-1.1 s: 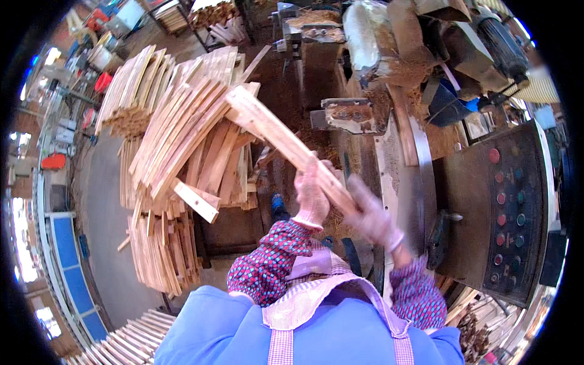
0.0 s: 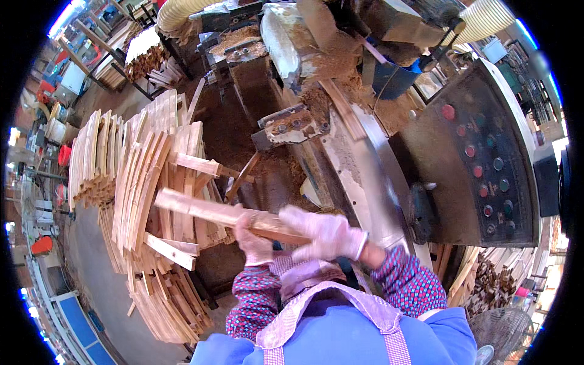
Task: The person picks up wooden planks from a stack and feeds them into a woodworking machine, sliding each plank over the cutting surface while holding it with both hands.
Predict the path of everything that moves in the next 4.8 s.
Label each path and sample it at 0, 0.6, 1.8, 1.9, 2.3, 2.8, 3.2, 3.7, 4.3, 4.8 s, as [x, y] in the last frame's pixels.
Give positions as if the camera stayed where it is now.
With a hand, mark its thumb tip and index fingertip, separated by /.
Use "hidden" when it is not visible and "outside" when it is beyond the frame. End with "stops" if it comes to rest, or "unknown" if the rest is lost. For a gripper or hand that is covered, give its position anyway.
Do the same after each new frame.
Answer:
curved wooden plank: [235, 220] [358, 129] hidden hidden hidden hidden hidden hidden hidden hidden
curved wooden plank: [233, 213] [282, 204] [358, 110] [351, 103] hidden hidden hidden hidden hidden hidden
curved wooden plank: hidden hidden [166, 193] [182, 206] [240, 216] [351, 135] [335, 114] hidden hidden hidden
curved wooden plank: hidden hidden [161, 190] [175, 203] [236, 223] [261, 208] [240, 194] [375, 178] [317, 109] hidden
curved wooden plank: hidden hidden hidden hidden hidden hidden hidden hidden [193, 214] [343, 196]
curved wooden plank: hidden hidden hidden hidden hidden hidden hidden hidden [191, 208] [282, 207]
left hand: [240, 216]/[244, 206] [285, 197]/[287, 194] [157, 197]/[166, 186] [171, 209]/[181, 193] [261, 212]/[268, 209] [271, 206]/[276, 203] [259, 188]/[262, 185] [143, 191]/[164, 190] [174, 214]/[181, 205] [280, 203]/[289, 197]
right hand: [303, 237]/[295, 208] [372, 166]/[376, 150] [370, 140]/[368, 123] [360, 125]/[360, 109] [319, 260]/[313, 230] [372, 186]/[374, 166] [317, 209]/[309, 175] [388, 239]/[399, 220] [285, 162]/[280, 141] [372, 277]/[387, 244]

